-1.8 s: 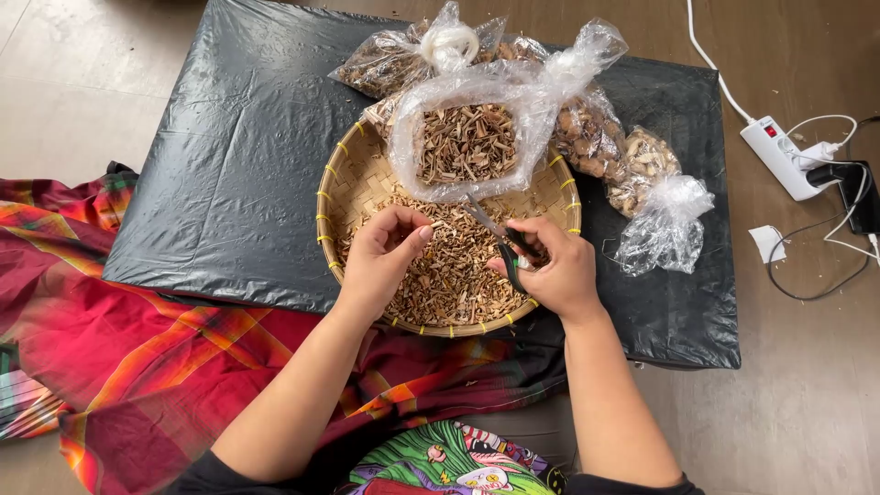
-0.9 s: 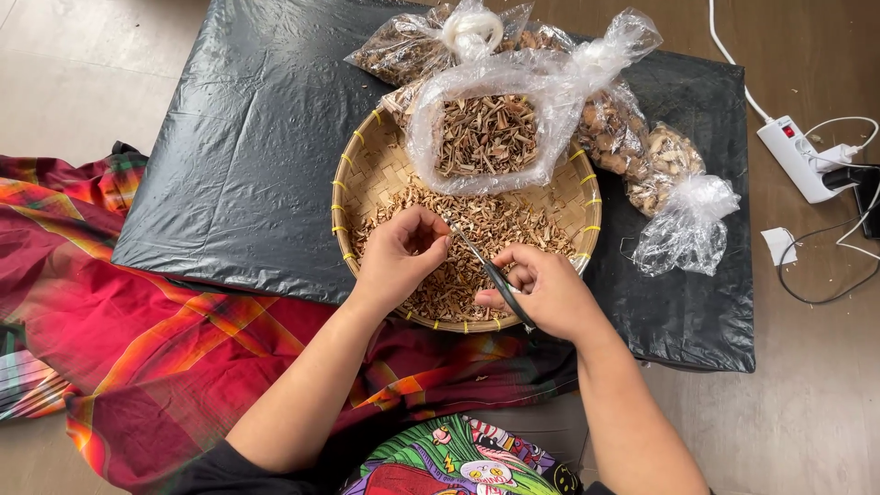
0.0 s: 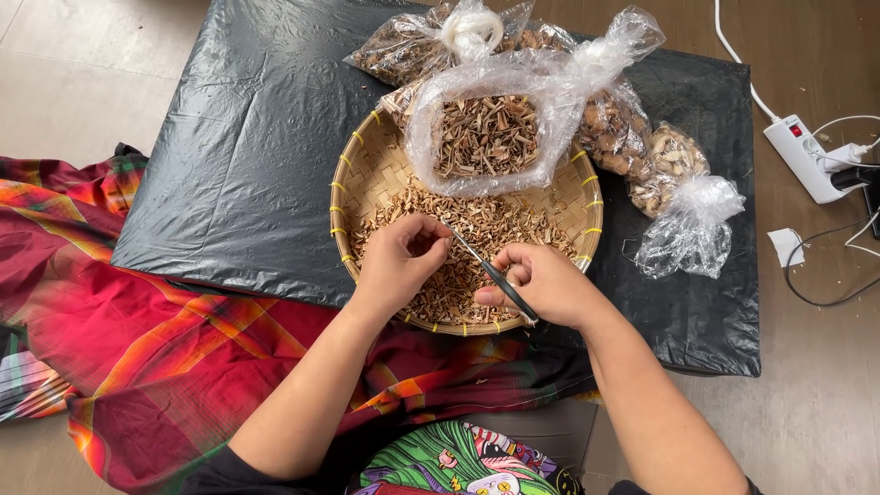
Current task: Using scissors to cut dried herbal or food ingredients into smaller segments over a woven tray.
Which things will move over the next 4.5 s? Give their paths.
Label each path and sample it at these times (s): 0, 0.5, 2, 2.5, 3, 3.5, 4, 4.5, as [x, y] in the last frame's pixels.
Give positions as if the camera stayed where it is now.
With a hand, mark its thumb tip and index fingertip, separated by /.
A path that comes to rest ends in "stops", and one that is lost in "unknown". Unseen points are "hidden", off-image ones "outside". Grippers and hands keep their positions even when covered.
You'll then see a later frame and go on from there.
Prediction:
right hand: [483, 296]/[494, 279] [480, 292]/[492, 283] [489, 279]/[499, 287] [488, 281]/[497, 289] [486, 280]/[498, 292] [486, 276]/[504, 292] [486, 286]/[493, 286] [488, 287]/[495, 290]

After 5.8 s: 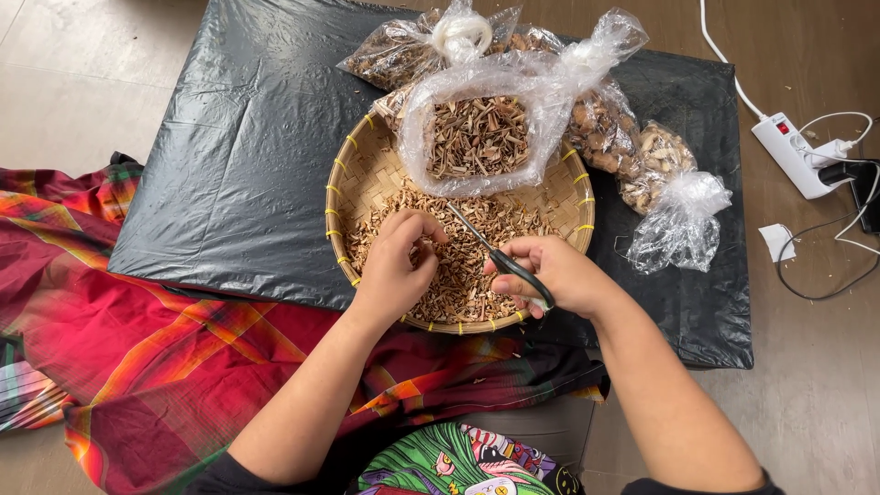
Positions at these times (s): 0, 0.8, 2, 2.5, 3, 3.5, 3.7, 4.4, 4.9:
black-handled scissors: [500, 257] [536, 238] [535, 230] [534, 232] [532, 233] [519, 231] [492, 260] [492, 277] [488, 275]
left hand: [430, 251]/[443, 246] [417, 237]/[436, 225] [446, 168]/[450, 167] [448, 168]/[448, 167] [447, 179]/[445, 172] [448, 232]/[442, 220] [443, 227]/[437, 221] [444, 238]/[438, 237] [444, 241]/[440, 241]
right hand: [490, 285]/[492, 274] [519, 251]/[547, 241] [520, 245]/[547, 230] [519, 244]/[545, 231] [519, 246]/[544, 233] [498, 254]/[525, 222] [469, 292]/[492, 253] [479, 299]/[491, 281] [474, 301]/[491, 282]

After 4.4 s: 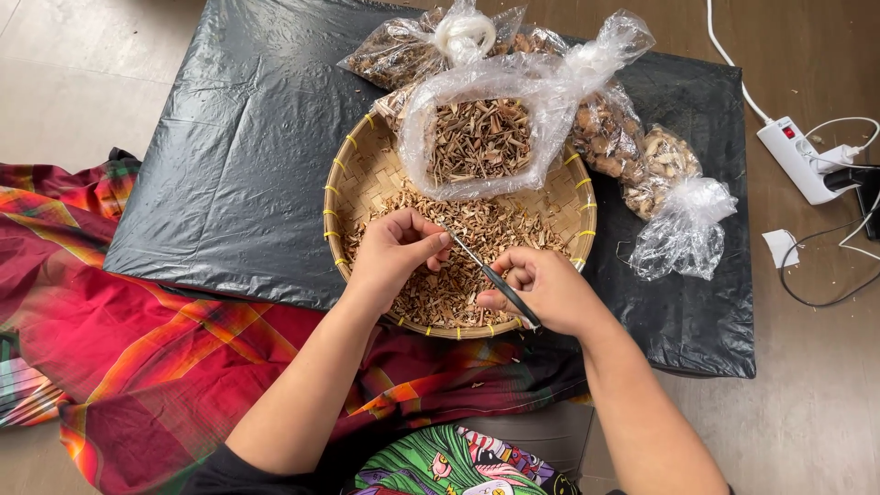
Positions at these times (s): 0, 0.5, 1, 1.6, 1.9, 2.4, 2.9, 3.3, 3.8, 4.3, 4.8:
left hand: [448, 238]/[442, 237] [447, 241]/[443, 241] [447, 241]/[444, 239] [441, 228]/[433, 223] [440, 227]/[433, 227] [446, 237]/[443, 235] [437, 230]/[435, 222] [432, 225]/[428, 222] [437, 227]/[432, 223] [433, 225]/[435, 226] [442, 234]/[439, 242]

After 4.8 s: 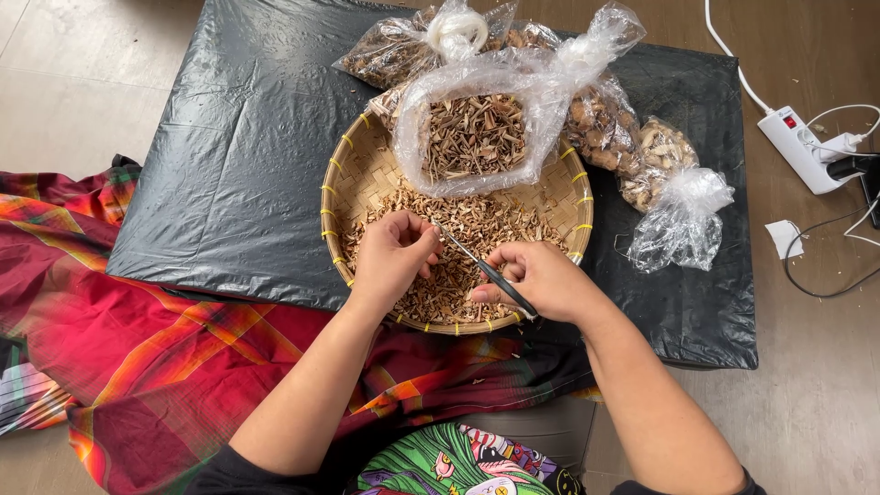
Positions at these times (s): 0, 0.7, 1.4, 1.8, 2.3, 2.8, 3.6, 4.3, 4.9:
black-handled scissors: [490, 271] [491, 270] [488, 272] [487, 269] [487, 270] [492, 267] [524, 238] [535, 232] [523, 227]
left hand: [436, 233]/[434, 240] [436, 236]/[434, 244] [426, 222]/[430, 231] [430, 221]/[431, 228] [433, 229]/[436, 239] [436, 230]/[436, 239] [454, 220]/[454, 213] [468, 147]/[476, 142] [446, 230]/[441, 212]
right hand: [475, 297]/[487, 281] [482, 296]/[488, 285] [475, 304]/[487, 278] [473, 298]/[483, 277] [472, 300]/[485, 276] [480, 297]/[488, 284] [504, 255]/[529, 233] [518, 245]/[545, 226] [508, 240]/[538, 223]

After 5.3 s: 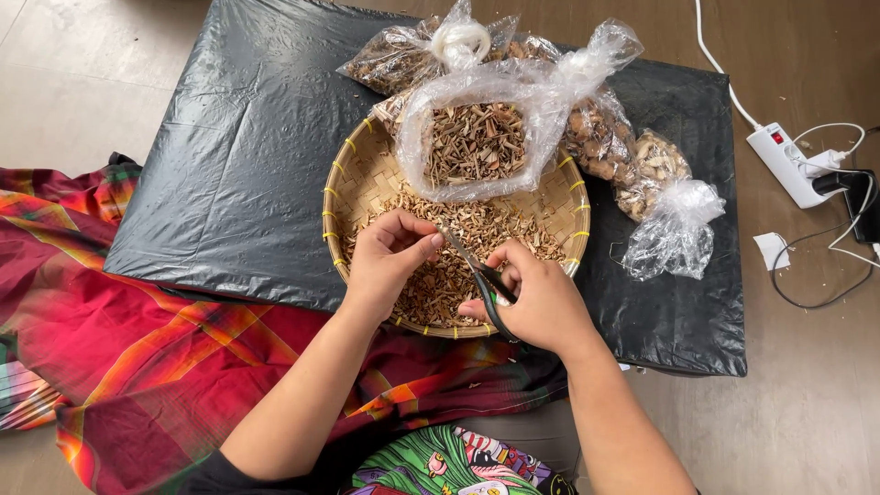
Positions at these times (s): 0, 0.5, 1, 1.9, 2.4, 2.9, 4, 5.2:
right hand: [465, 314]/[494, 273] [473, 302]/[489, 277] [477, 294]/[492, 284] [473, 306]/[491, 276] [478, 298]/[493, 280] stops

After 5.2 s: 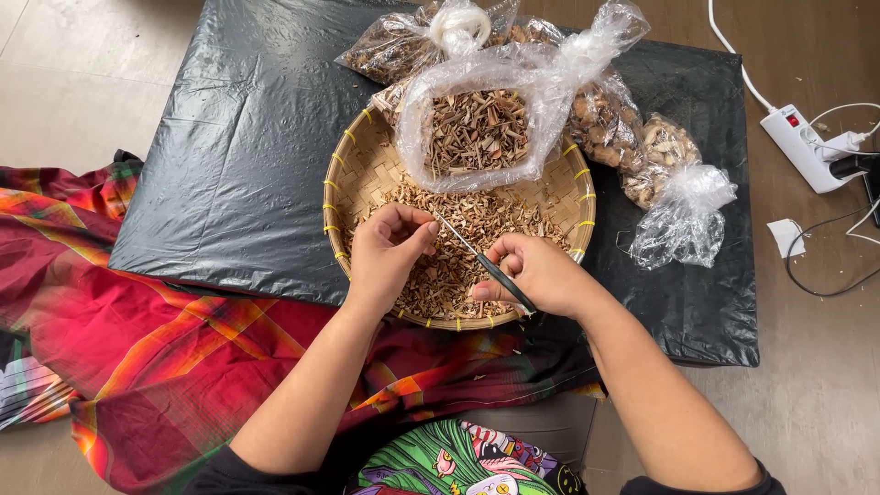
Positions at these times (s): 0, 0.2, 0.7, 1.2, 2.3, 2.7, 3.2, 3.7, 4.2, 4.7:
black-handled scissors: [490, 264] [489, 267] [490, 265] [488, 268] [534, 229] [545, 226] [542, 226] [538, 223] [536, 222] [470, 270]
dried herb piece: hidden hidden hidden hidden hidden hidden hidden hidden [454, 200] [437, 219]
left hand: [432, 230]/[429, 223] [432, 228]/[428, 222] [438, 228]/[428, 223] [441, 234]/[433, 229] [459, 207]/[466, 198] [461, 153]/[471, 138] [470, 164]/[469, 156] [469, 138]/[468, 137] [449, 208]/[450, 195] [433, 225]/[431, 216]
right hand: [476, 292]/[492, 268] [476, 297]/[490, 269] [476, 289]/[491, 268] [475, 292]/[490, 272] [512, 244]/[545, 221] [527, 231]/[559, 221] [525, 235]/[555, 221] [523, 234]/[550, 219] [521, 232]/[549, 219] [445, 303]/[476, 263]

